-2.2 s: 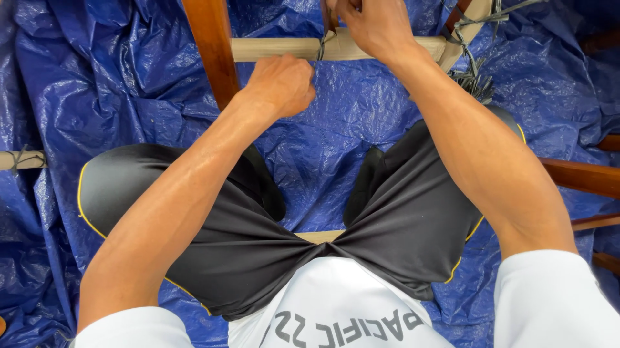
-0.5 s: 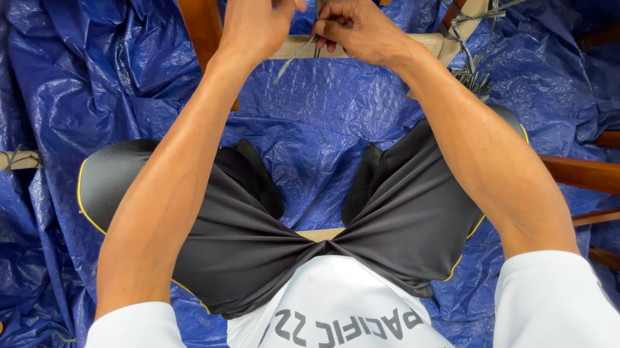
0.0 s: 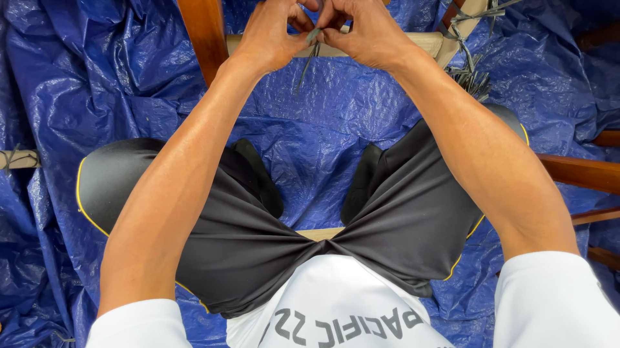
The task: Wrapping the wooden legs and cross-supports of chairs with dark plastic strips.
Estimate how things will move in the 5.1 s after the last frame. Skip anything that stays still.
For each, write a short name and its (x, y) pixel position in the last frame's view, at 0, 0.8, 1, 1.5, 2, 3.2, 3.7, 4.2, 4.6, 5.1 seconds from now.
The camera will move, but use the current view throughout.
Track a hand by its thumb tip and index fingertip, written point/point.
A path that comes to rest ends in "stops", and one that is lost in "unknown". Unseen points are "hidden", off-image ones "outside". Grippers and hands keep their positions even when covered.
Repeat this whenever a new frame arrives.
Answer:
left hand: (317, 36)/(314, 3) (311, 30)/(313, 23) (312, 31)/(310, 25) (302, 24)/(293, 25) (295, 17)/(286, 17) (280, 43)/(288, 16) (283, 57)/(290, 24) (284, 63)/(289, 28) (284, 61)/(291, 28) (288, 65)/(294, 30)
right hand: (319, 36)/(326, 29) (319, 31)/(324, 20) (320, 31)/(324, 20) (332, 44)/(339, 40) (331, 58)/(335, 52) (412, 35)/(415, 23) (443, 61)/(445, 59) (413, 89)/(414, 87) (430, 157)/(433, 161) (342, 178)/(341, 174)

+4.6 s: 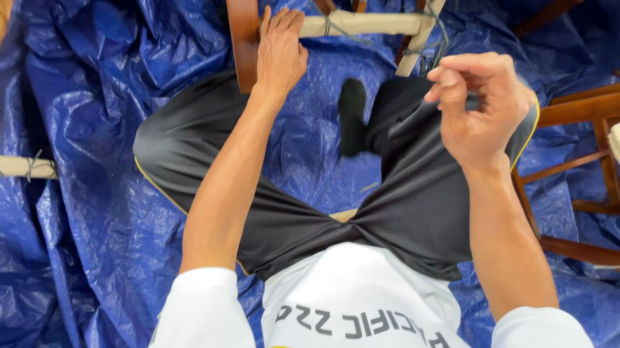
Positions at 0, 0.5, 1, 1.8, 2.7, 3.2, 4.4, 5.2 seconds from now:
dark grey plastic strip: hidden hidden hidden hidden hidden (426, 114) (282, 55) (276, 22)
left hand: (294, 43)/(298, 12) (298, 45)/(302, 12) (268, 47)/(269, 14) (271, 28)/(277, 1) (277, 29)/(286, 1) (277, 24)/outside (287, 70)/(288, 74) outside
right hand: (446, 66)/(448, 70) (367, 118)/(366, 115) (405, 116)/(403, 114) (429, 120)/(433, 123) (429, 110)/(434, 116) (421, 116)/(423, 122) (288, 45)/(280, 42) (277, 16)/(272, 16)

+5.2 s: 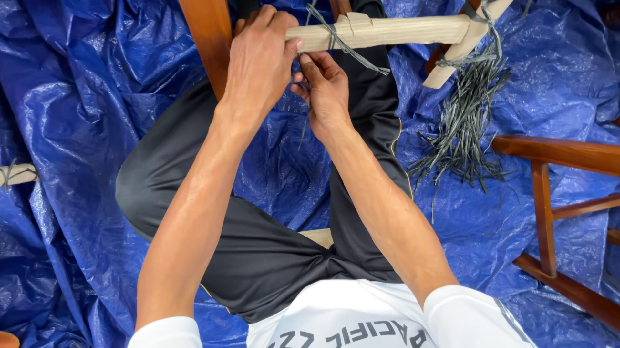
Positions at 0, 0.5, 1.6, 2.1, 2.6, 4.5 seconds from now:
dark grey plastic strip: (302, 68) (306, 73) (306, 25) (300, 28) (298, 27) (292, 32)
left hand: (298, 41)/(292, 28) (299, 12)/(288, 19) (304, 19)/(294, 18) (302, 20)/(293, 19) (297, 15)/(292, 8) unknown
right hand: (304, 56)/(298, 54) (300, 47)/(299, 49) outside/(321, 7) unknown

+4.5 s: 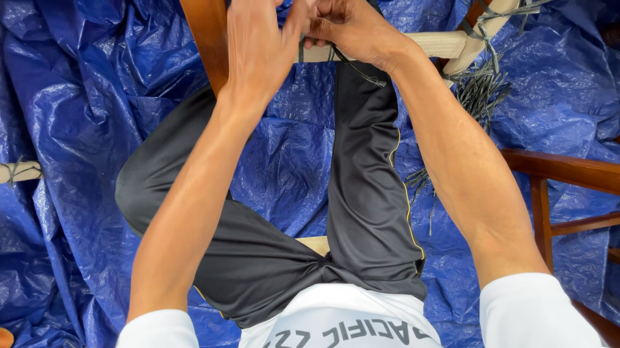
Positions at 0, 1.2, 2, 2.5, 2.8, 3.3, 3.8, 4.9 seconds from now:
right hand: (301, 24)/(302, 33) (314, 43)/(320, 32) (317, 33)/(321, 29) outside/(319, 3) (307, 7)/(321, 13) unknown

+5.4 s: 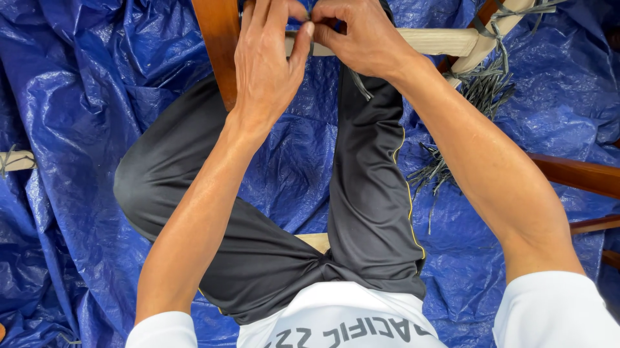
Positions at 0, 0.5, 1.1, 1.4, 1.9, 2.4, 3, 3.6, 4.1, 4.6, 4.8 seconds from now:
dark grey plastic strip: (311, 35) (313, 41) (313, 43) (313, 36) (312, 38) (314, 40) (335, 70) stops
dark grey plastic strip: hidden hidden hidden hidden hidden hidden hidden (447, 191) (455, 192) (417, 168) (413, 166)
left hand: (306, 24)/(294, 20) (305, 31)/(304, 29) (309, 32)/(300, 15) (305, 31)/(300, 11) (307, 26)/(309, 18) (298, 18)/(295, 13) (292, 48)/(298, 37) (282, 166)/(285, 154) (324, 177)/(326, 166) (416, 191)/(414, 198) (406, 187)/(399, 203)
right hand: (310, 33)/(315, 28) (311, 24)/(315, 28) (315, 37)/(315, 32) (325, 34)/(321, 28) (323, 30)/(327, 27) (324, 48)/(331, 47) (396, 136)/(402, 128) (444, 198)/(445, 203) (448, 202)/(437, 206) (371, 224)/(367, 229) (397, 212)/(386, 204)

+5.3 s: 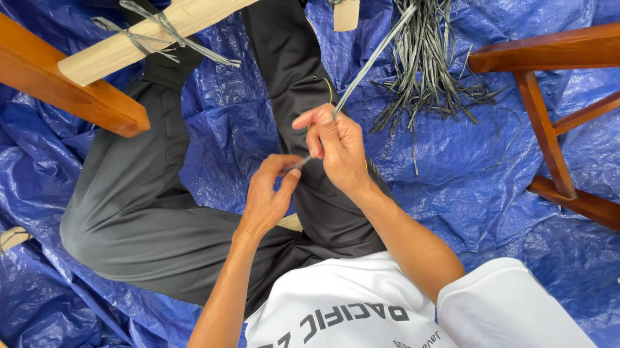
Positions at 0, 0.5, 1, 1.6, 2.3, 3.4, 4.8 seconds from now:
dark grey plastic strip: (345, 99) (273, 111) (271, 119) (270, 121) (267, 133) (264, 135) (241, 37)
left hand: (294, 169)/(298, 168) (272, 130)/(270, 118) (267, 140)/(265, 141) (269, 131)/(258, 126) (271, 140)/(265, 138) (257, 130)/(252, 120) (219, 5)/outside
right hand: (324, 112)/(300, 127) (267, 160)/(270, 168) (276, 122)/(278, 121) (270, 136)/(279, 137) (273, 135)/(280, 124) (267, 144)/(274, 141) (240, 7)/(227, 5)

